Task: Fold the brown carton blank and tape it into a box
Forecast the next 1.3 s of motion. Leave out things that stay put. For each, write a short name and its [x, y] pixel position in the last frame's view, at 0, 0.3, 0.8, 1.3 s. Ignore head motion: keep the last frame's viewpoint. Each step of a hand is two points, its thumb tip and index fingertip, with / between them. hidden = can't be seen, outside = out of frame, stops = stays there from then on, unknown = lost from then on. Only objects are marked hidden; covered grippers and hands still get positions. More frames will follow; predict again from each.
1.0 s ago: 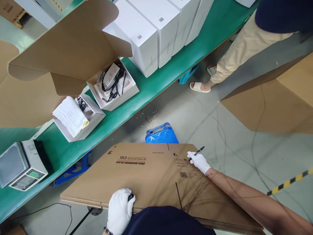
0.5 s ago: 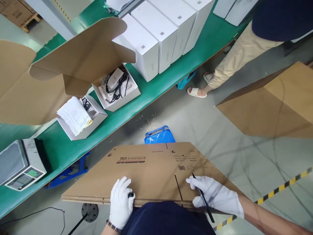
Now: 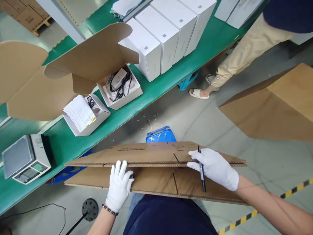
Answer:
brown carton blank: [154, 155] [155, 154] [157, 152] [157, 145]
black marker pen: [202, 168] [216, 200] hidden hidden
black pen cap: [131, 176] [132, 170] [133, 162] [133, 152]
left hand: [128, 176]/[131, 173] [130, 169]/[132, 169] [132, 159]/[132, 161] [132, 150]/[131, 151]
right hand: [188, 160]/[191, 158] [197, 190]/[186, 184] unknown

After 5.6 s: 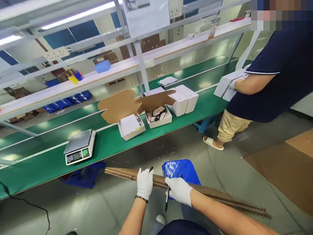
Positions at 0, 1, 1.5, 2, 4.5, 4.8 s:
brown carton blank: [183, 188] [181, 187] [181, 187] [181, 184] [184, 157] [185, 157]
black marker pen: hidden [216, 184] [215, 185] [214, 187] hidden [216, 194]
black pen cap: [151, 169] [159, 190] [159, 190] [159, 188] [178, 157] [178, 158]
left hand: [149, 171]/[150, 173] [159, 188]/[160, 192] [160, 188]/[161, 192] [160, 186]/[161, 189] [179, 156]/[178, 160] [179, 157]/[179, 162]

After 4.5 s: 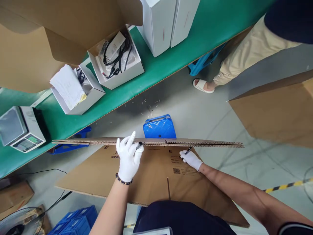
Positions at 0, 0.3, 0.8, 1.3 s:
brown carton blank: [149, 142] [150, 143] [150, 144] [145, 150]
black marker pen: hidden [186, 154] [191, 155] outside
black pen cap: [139, 145] [140, 146] [141, 148] [141, 155]
left hand: [139, 146]/[140, 148] [139, 147]/[140, 151] [140, 149]/[141, 152] [139, 158]/[143, 158]

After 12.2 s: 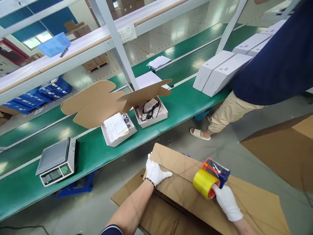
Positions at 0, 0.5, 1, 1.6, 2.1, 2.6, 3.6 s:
brown carton blank: [210, 196] [210, 194] [202, 187] [197, 184] [198, 182] [199, 180] [198, 179]
blue and orange tape dispenser: hidden [217, 174] [178, 175] [176, 175] [176, 173] [168, 170] [168, 171]
left hand: [170, 171]/[156, 153] [153, 156]/[150, 151] [156, 158]/[151, 151] [168, 163]/[169, 172] [146, 151]/[147, 155] [146, 151]/[147, 154] [153, 158]/[149, 156]

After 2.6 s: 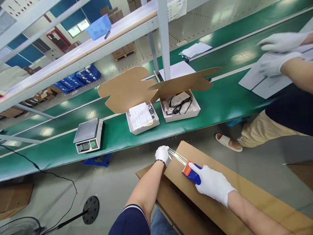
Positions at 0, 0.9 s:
left hand: [167, 146]/[168, 149] [172, 155]/[168, 152]

